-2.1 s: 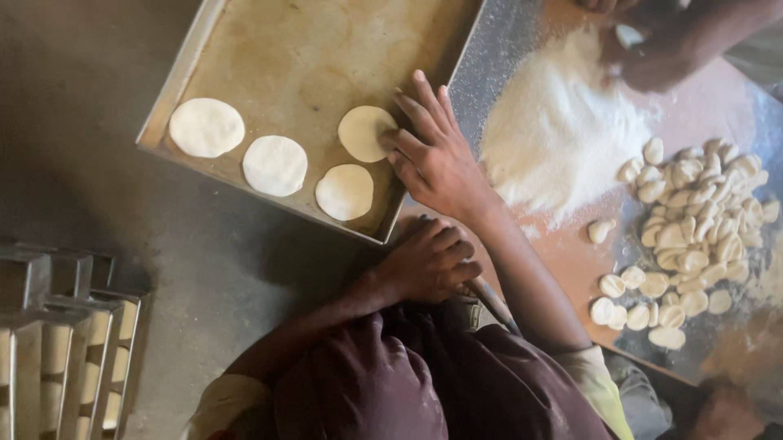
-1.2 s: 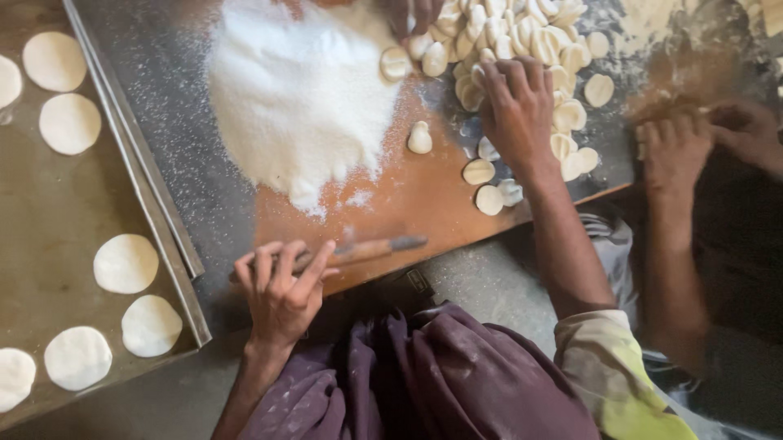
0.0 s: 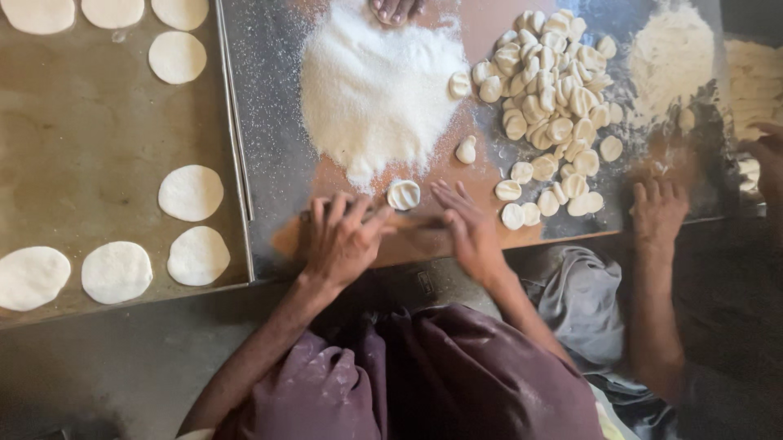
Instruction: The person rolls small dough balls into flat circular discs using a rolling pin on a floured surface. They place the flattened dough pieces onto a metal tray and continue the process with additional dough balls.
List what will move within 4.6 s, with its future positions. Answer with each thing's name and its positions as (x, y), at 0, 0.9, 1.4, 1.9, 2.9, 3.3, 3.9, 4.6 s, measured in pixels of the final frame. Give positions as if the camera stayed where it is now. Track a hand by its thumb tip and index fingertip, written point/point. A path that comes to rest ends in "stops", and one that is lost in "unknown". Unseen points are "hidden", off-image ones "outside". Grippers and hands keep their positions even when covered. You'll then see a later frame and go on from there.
thin wooden rolling pin: (398, 221) (379, 208) (386, 261) (391, 167) (380, 233) (372, 244) (383, 231) (396, 215)
dough disc: (404, 194) (399, 191) (393, 195) (398, 186) (405, 208) (263, 199) (111, 205) (111, 205)
left hand: (389, 225)/(390, 212) (378, 222)/(377, 197) (370, 260)/(377, 240) (385, 180)/(380, 167) (375, 246)/(368, 223) (365, 255)/(360, 230) (378, 251)/(373, 230) (383, 221)/(400, 204)
right hand: (439, 208)/(427, 180) (407, 208)/(400, 169) (399, 232)/(390, 188) (414, 174)/(441, 125) (426, 209)/(426, 176) (262, 184)/(261, 178) (208, 223)/(185, 214) (516, 76)/(521, 56)

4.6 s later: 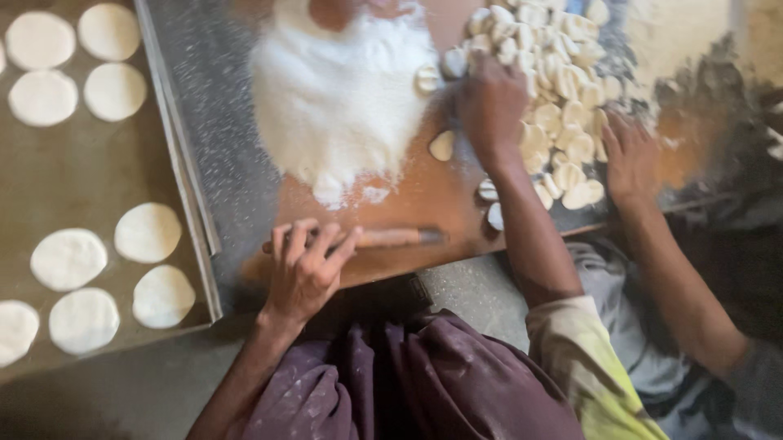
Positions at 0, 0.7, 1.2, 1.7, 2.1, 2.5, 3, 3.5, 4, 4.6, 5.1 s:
thin wooden rolling pin: (355, 241) (344, 273) (357, 196) (360, 258) (352, 198) (356, 261) (360, 212) (363, 267) (345, 294) (382, 257) (364, 252)
dough disc: hidden (356, 203) (366, 204) (368, 224) (362, 213) (366, 232) (374, 218) (311, 218) outside outside (1, 253)
left hand: (342, 247)/(357, 229) (325, 274)/(341, 261) (352, 201)/(349, 184) (355, 273)/(350, 254) (351, 207)/(343, 193) (341, 272)/(341, 252) (357, 213)/(349, 199) (351, 277)/(341, 252) (351, 300)/(338, 270) (364, 261)/(375, 250) (343, 255)/(364, 239)
right hand: (480, 83)/(483, 62) (373, 249)/(358, 204) (382, 233)/(389, 188) (389, 239)/(385, 221) (378, 233)/(397, 184) (389, 230)/(383, 202) (406, 182)/(401, 149) (310, 212)/(310, 202) (29, 283)/outside (371, 215)/(360, 200) (483, 143)/(486, 132)

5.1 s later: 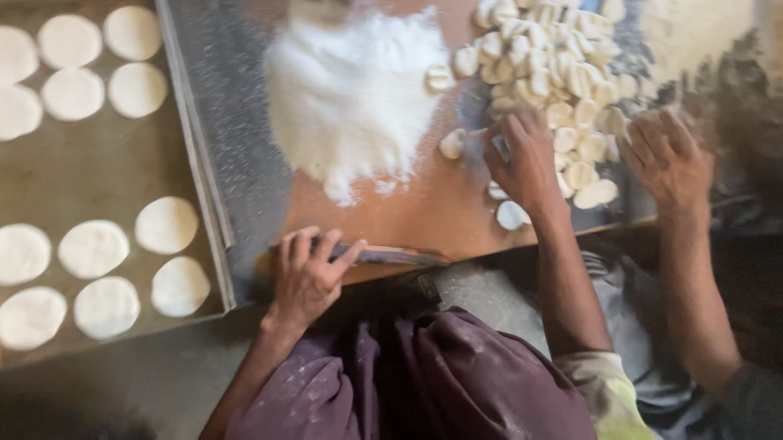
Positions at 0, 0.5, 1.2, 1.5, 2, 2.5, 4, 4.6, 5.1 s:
thin wooden rolling pin: (361, 253) (352, 251) (357, 270) (349, 284) (368, 188) (360, 243) (361, 223) (342, 258) (345, 255)
dough disc: hidden (361, 237) (366, 188) (388, 206) (382, 202) (376, 213) (377, 220) (134, 165) (91, 163)
left hand: (340, 256)/(360, 240) (331, 255)/(356, 242) (339, 277)/(356, 259) (333, 286)/(352, 271) (364, 186)/(363, 177) (346, 248)/(351, 225) (359, 235)/(346, 215) (339, 271)/(329, 248) (344, 268)/(336, 251)
right hand: (477, 143)/(479, 132) (369, 255)/(354, 222) (375, 184)/(359, 168) (387, 227)/(374, 194) (389, 207)/(411, 157) (390, 212)/(384, 187) (396, 196)/(391, 164) (149, 164)/(130, 144) (151, 182)/(116, 170)

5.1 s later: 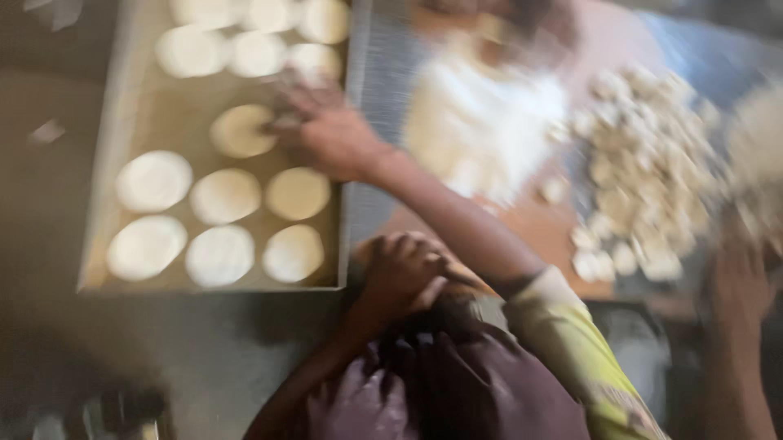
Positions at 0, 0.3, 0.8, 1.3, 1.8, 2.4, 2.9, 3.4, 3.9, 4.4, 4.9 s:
thin wooden rolling pin: (447, 268) (466, 268) (464, 261) (447, 280) (479, 194) (450, 250) (411, 234) (388, 221) (333, 241) (361, 239) (401, 253)
metal baking tray: (226, 122) (226, 122) (226, 122) (226, 122) (226, 122) (226, 122) (247, 106) (98, 214) hidden outside hidden
dough disc: (297, 193) (297, 193) (297, 193) (297, 193) (297, 193) (297, 193) (305, 166) (207, 308) hidden outside hidden
dough disc: (225, 197) (225, 197) (225, 197) (225, 197) (225, 197) (225, 197) (234, 169) (46, 365) hidden outside hidden
dough disc: (154, 182) (154, 182) (154, 182) (154, 182) (154, 182) (154, 182) (162, 159) outside hidden outside hidden
dough disc: (245, 131) (245, 131) (245, 131) (245, 131) (245, 131) (245, 131) (252, 116) (48, 263) hidden outside hidden
dough disc: hidden hidden (619, 219) (495, 204) (481, 214) (494, 215) stops
left hand: (441, 280)/(441, 262) (451, 275)/(472, 265) (450, 256)/(468, 247) (432, 285)/(453, 276) (472, 203)/(471, 190) (437, 283)/(443, 267) (276, 224)/(234, 224) (175, 397)/(105, 366) outside outside (315, 340)/(282, 314)
right hand: (290, 148)/(264, 127) (479, 228)/(474, 204) (617, 218)/(623, 196) (485, 232)/(491, 197) (500, 221)/(521, 182) (469, 279)/(469, 243) (399, 243)/(389, 214) (398, 239)/(392, 214) (380, 142)/(366, 121) (385, 123)/(372, 102) (427, 272)/(422, 248)

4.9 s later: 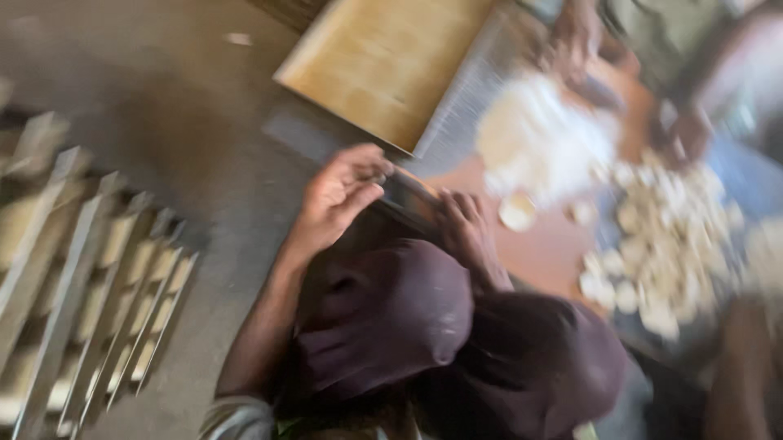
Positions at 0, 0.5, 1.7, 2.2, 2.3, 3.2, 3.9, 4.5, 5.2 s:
thin wooden rolling pin: (428, 196) (446, 235) (464, 247) (497, 190) (488, 202) (458, 229) (471, 227) (483, 225) (459, 239)
dough disc: (517, 213) (496, 210) (491, 217) (488, 213) (489, 214) (480, 175) (385, 136) stops
dough disc: hidden hidden hidden hidden hidden hidden hidden (645, 225) (507, 192)
left hand: (364, 186)/(353, 152) (445, 238)/(457, 229) (454, 246)/(467, 238) (488, 194)/(486, 181) (484, 206)/(482, 189) (451, 235)/(457, 222) (452, 240)/(470, 232) (465, 220)/(494, 218) (447, 235)/(468, 234)
right hand: (443, 220)/(447, 194) (514, 205)/(520, 186) (490, 235)/(500, 203) (510, 211)/(540, 186) (508, 217)/(535, 192) (493, 165)/(485, 153) (452, 187)/(452, 167) (634, 224)/(639, 213) (507, 231)/(507, 197)

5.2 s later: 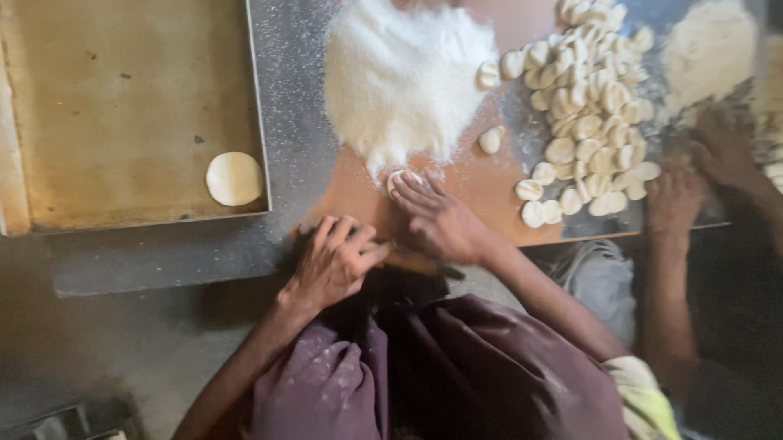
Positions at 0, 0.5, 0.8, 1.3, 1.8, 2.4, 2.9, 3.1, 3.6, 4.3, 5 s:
thin wooden rolling pin: (382, 254) (393, 191) (391, 231) (386, 249) (402, 214) (399, 246) (411, 214) (392, 255) (375, 262) (415, 264) (406, 262)
dough disc: (404, 185) (408, 201) (412, 216) (417, 209) (418, 207) (420, 212) (422, 222) (417, 230) (174, 190) (218, 198) (218, 198)
left hand: (368, 255)/(389, 244) (398, 192)/(399, 179) (387, 243)/(387, 216) (378, 264)/(385, 241) (402, 220)/(391, 202) (386, 255)/(393, 232) (407, 215)/(395, 196) (382, 271)/(379, 247) (371, 270)/(370, 250) (395, 268)/(408, 253) (388, 270)/(404, 249)
right hand: (423, 232)/(408, 188) (422, 226)/(443, 173) (421, 237)/(428, 197) (429, 216)/(426, 185) (429, 215)/(438, 170) (441, 221)/(444, 185) (462, 183)/(459, 158) (439, 226)/(434, 200) (206, 198)/(197, 186) (437, 237)/(432, 208) (523, 170)/(515, 150)

